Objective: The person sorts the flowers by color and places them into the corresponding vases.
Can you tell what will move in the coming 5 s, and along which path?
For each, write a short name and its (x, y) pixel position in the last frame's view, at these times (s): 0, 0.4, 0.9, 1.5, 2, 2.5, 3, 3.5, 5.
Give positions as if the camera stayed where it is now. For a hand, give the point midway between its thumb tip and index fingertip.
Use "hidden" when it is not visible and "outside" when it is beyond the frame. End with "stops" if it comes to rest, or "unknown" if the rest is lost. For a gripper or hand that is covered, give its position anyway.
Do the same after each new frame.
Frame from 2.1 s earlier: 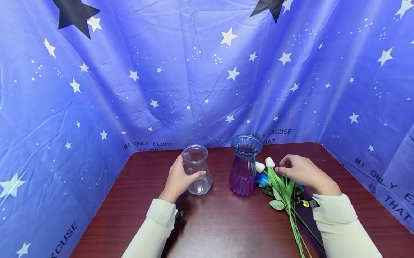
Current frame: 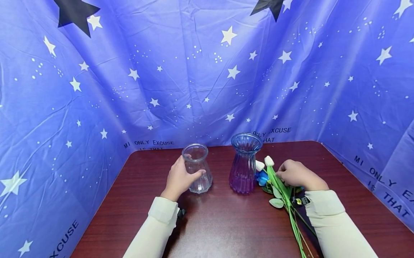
white tulip with green stem: (282, 191) (282, 192) (283, 191) (284, 188) (283, 181) (277, 176) (279, 165) (282, 162) (279, 153)
right hand: (284, 178) (284, 181) (286, 178) (287, 174) (288, 167) (286, 160) (288, 153) (291, 147) (288, 137)

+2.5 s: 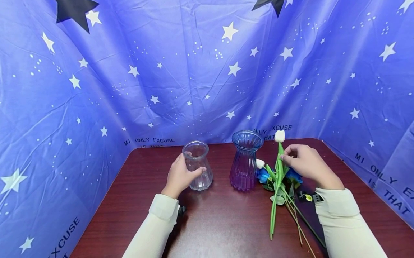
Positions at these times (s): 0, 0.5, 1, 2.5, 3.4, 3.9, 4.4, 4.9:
white tulip with green stem: (278, 173) (280, 163) (283, 160) (280, 151) (272, 143) (266, 135) (256, 128) (254, 122)
right hand: (287, 158) (289, 150) (292, 145) (289, 135) (285, 125) (282, 116) (273, 111) (272, 105)

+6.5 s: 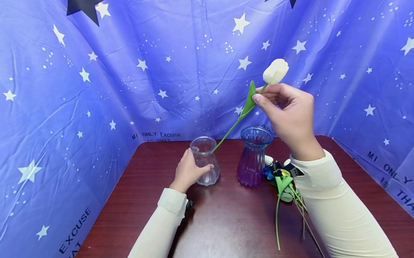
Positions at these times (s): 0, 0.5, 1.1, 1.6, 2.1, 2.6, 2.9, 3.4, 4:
white tulip with green stem: (245, 113) (244, 108) (234, 116) (228, 121) (223, 125) (218, 130) (216, 134) (214, 136) (209, 136)
right hand: (264, 95) (263, 91) (249, 99) (241, 105) (234, 110) (228, 115) (226, 120) (223, 124) (213, 123)

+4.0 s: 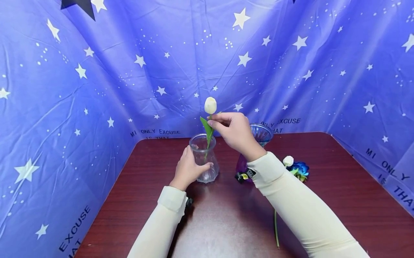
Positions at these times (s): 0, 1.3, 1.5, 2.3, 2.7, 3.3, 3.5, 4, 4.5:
white tulip with green stem: (209, 134) (195, 132) stops
right hand: (213, 121) (206, 127) (206, 129) (222, 143) (239, 145) (269, 144) (272, 146) (272, 152) (280, 167)

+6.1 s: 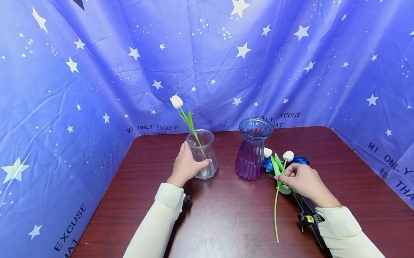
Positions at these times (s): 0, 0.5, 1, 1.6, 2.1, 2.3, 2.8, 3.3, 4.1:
white tulip with green stem: (279, 184) (279, 184) (280, 184) (283, 184) (284, 181) (285, 179) (284, 176) (284, 171) (287, 167)
right hand: (287, 178) (286, 181) (287, 182) (289, 179) (290, 176) (291, 174) (291, 171) (292, 166) (294, 159)

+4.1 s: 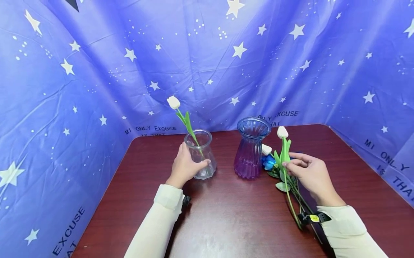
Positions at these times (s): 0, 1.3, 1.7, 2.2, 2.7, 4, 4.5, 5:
white tulip with green stem: (285, 166) (288, 152) (286, 145) (280, 134) (274, 126) (254, 106) (248, 100) (240, 96)
right hand: (292, 158) (296, 148) (294, 140) (288, 130) (282, 123) (262, 103) (254, 98) (246, 96)

